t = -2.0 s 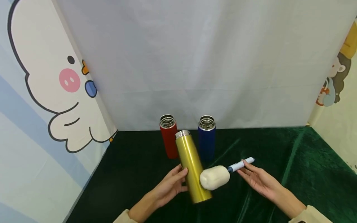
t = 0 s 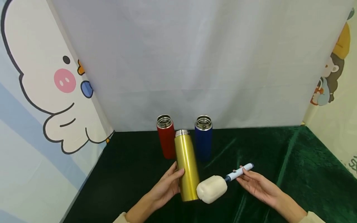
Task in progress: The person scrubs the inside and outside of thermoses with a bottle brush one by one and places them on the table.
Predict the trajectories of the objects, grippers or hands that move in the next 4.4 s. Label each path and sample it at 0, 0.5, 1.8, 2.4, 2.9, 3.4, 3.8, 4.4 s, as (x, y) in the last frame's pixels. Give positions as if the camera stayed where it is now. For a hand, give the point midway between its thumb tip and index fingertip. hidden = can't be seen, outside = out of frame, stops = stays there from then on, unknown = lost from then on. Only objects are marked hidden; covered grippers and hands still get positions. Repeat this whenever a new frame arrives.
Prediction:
gold thermos: (186, 166) (191, 175) (189, 169) (190, 170) (191, 170) (192, 167) (194, 174) (192, 165)
sponge bottle brush with light blue handle: (226, 180) (219, 147) (220, 158) (222, 161) (222, 160) (227, 173) (224, 143) (230, 180)
left hand: (182, 159) (186, 169) (185, 164) (185, 166) (183, 165) (182, 161) (183, 165) (183, 162)
right hand: (236, 164) (236, 147) (235, 152) (233, 152) (237, 154) (237, 157) (237, 143) (239, 163)

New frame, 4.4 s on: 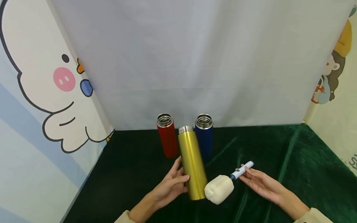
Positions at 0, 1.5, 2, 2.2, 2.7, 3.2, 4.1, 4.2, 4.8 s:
gold thermos: (192, 164) (193, 173) (190, 165) (190, 165) (193, 173) (190, 166) (192, 168) (189, 166) (185, 165)
sponge bottle brush with light blue handle: (231, 179) (224, 143) (231, 178) (233, 183) (227, 145) (229, 178) (228, 161) (229, 175) (225, 180)
right hand: (239, 162) (237, 143) (239, 162) (238, 163) (237, 143) (236, 161) (238, 151) (239, 156) (237, 157)

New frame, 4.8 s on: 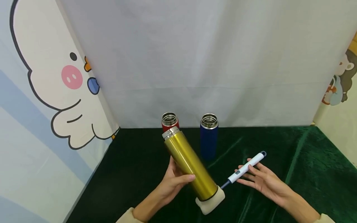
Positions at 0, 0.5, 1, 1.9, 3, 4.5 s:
gold thermos: (190, 165) (182, 164) (187, 166) (144, 145) (147, 138) (147, 138)
red thermos: (170, 125) (170, 125) (170, 125) (170, 125) (170, 125) (201, 170)
sponge bottle brush with light blue handle: (230, 181) (235, 176) (228, 183) (241, 180) (245, 179) (242, 135)
left hand: (184, 156) (180, 159) (184, 161) (147, 143) (144, 149) (190, 160)
right hand: (242, 158) (247, 158) (238, 160) (252, 163) (256, 162) (259, 126)

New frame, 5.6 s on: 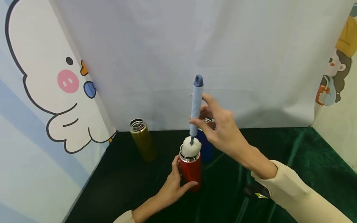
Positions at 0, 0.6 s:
sponge bottle brush with light blue handle: (194, 127) (187, 138)
right hand: (189, 111) (180, 123)

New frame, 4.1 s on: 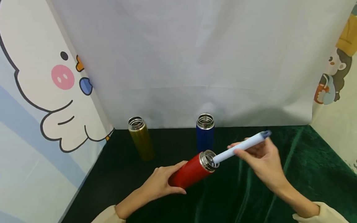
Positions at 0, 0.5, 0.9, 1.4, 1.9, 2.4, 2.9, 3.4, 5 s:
sponge bottle brush with light blue handle: (219, 158) (218, 149) (225, 146) (220, 150) (225, 151) (214, 158) (233, 146) (216, 161) hidden
right hand: (232, 145) (234, 131) (242, 128) (233, 132) (244, 134) (227, 141) (251, 128) (227, 149) unknown

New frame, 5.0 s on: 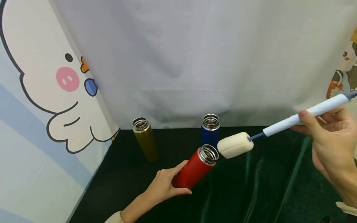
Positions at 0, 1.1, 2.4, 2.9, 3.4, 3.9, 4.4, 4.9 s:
red thermos: (195, 168) (199, 169) (200, 171) (197, 168) (187, 167) (188, 168) (186, 162) (190, 164)
sponge bottle brush with light blue handle: hidden (260, 149) (263, 143) (265, 148) (251, 140) (232, 141) (229, 157) (226, 154)
left hand: (189, 172) (191, 171) (191, 172) (190, 169) (182, 167) (184, 167) (182, 163) (186, 165)

